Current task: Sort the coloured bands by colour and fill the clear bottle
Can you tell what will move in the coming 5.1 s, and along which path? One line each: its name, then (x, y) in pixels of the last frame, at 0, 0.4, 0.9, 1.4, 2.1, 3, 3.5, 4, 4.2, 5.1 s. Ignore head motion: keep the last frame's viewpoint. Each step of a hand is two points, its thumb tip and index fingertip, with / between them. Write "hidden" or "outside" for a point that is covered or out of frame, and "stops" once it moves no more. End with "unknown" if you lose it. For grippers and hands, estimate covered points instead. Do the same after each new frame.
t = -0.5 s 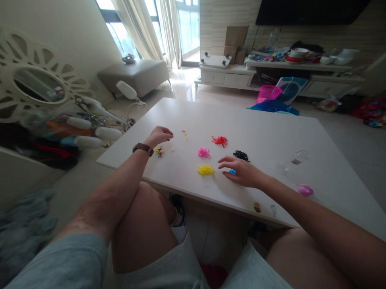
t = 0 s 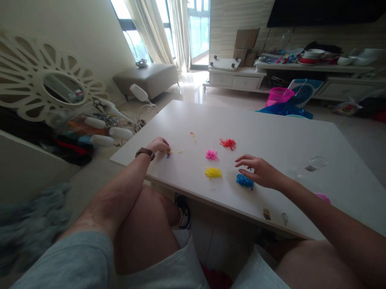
pink rubber band: hidden hidden hidden hidden hidden hidden (175, 145) (194, 143) (206, 145) (211, 149)

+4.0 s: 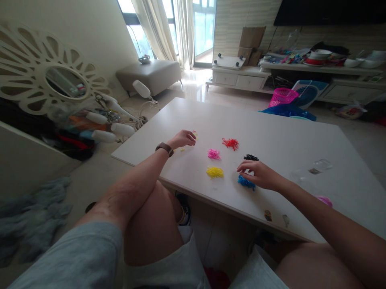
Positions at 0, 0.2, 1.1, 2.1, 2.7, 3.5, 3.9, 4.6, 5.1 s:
pink rubber band: (195, 141) (208, 144) (213, 148) hidden hidden hidden hidden hidden hidden
left hand: (196, 145)/(196, 141) (207, 147)/(208, 143) (213, 149)/(214, 145) (189, 139)/(191, 136) (200, 143)/(201, 142) (212, 159)/(214, 158) (186, 142)/(184, 140) (177, 148)/(175, 145) (177, 146)/(175, 144)

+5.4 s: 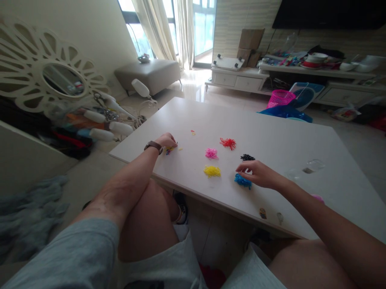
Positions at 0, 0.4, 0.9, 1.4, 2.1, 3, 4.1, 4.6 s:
black rubber band: (177, 144) (189, 138) (243, 157) (242, 160) (245, 164) (244, 164) (246, 164) (255, 157)
left hand: (177, 149)/(174, 146) (191, 141)/(189, 143) (246, 159)/(244, 159) (244, 157)/(241, 157) (245, 161)/(242, 160) (246, 163)/(245, 163) (246, 162)/(245, 163) (240, 154)/(241, 156)
right hand: (239, 175)/(238, 177) (239, 175)/(236, 177) (240, 161)/(241, 165) (242, 163)/(244, 163) (247, 165)/(244, 166) (246, 179)/(243, 176) (247, 164)/(245, 165) (256, 159)/(255, 160)

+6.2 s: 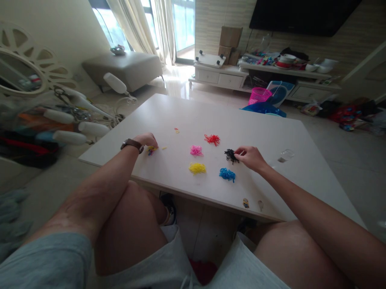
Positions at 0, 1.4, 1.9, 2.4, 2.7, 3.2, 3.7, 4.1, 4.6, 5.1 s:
red rubber band: (176, 128) hidden hidden (176, 131) (176, 133) hidden hidden hidden (212, 162) (215, 157)
yellow rubber band: (177, 132) hidden hidden (177, 133) (176, 135) (197, 150) (200, 162) (203, 158) hidden hidden
left hand: (160, 145)/(157, 142) (184, 139)/(185, 138) unknown
right hand: (236, 155)/(234, 155) (235, 156)/(234, 156) (238, 153)/(236, 154) (240, 154)/(239, 155) (240, 154)/(238, 156) (235, 159)/(233, 160) (232, 162)/(230, 163) (230, 163)/(228, 165) (220, 173)/(212, 168) (223, 167)/(214, 161)

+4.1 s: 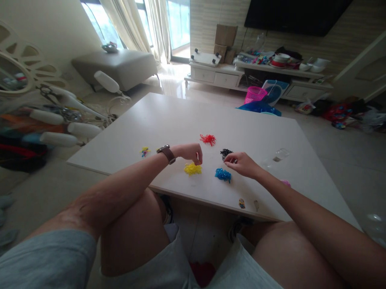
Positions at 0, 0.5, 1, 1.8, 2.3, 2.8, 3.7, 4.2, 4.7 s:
red rubber band: hidden (208, 163) (210, 158) (204, 137) hidden hidden hidden hidden hidden
left hand: (198, 166)/(202, 165) (208, 167)/(208, 163) (210, 160)/(209, 158) (205, 137)/(203, 136) (205, 154)/(204, 151) (200, 168)/(202, 168) (191, 145)/(192, 146) (160, 146)/(158, 144) (161, 151)/(161, 150)
right hand: (226, 163)/(224, 165) (215, 173)/(207, 168) (218, 167)/(210, 161) (223, 164)/(218, 162) (225, 164)/(220, 162) (224, 166)/(220, 165) stops

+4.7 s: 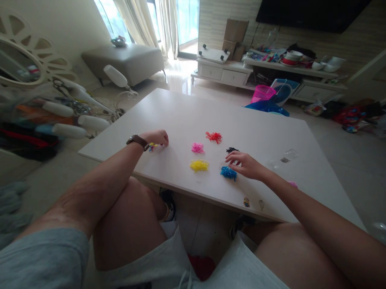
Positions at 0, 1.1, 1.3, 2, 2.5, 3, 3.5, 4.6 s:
yellow rubber band: (165, 145) (218, 162) (219, 162) (219, 161) (219, 161) (217, 160) (218, 164) (213, 163)
left hand: (167, 147)/(167, 146) (218, 165)/(215, 161) (217, 165)/(216, 162) (216, 163)/(215, 163) (215, 162)/(214, 163) (209, 162)/(209, 161) (215, 166)/(215, 167) (210, 164)/(211, 164)
right hand: (230, 166)/(226, 165) (219, 163)/(219, 166) (221, 162)/(219, 165) (222, 161)/(220, 163) (223, 162)/(221, 165) (224, 161)/(224, 164) (220, 165)/(219, 166) (222, 163)/(220, 164)

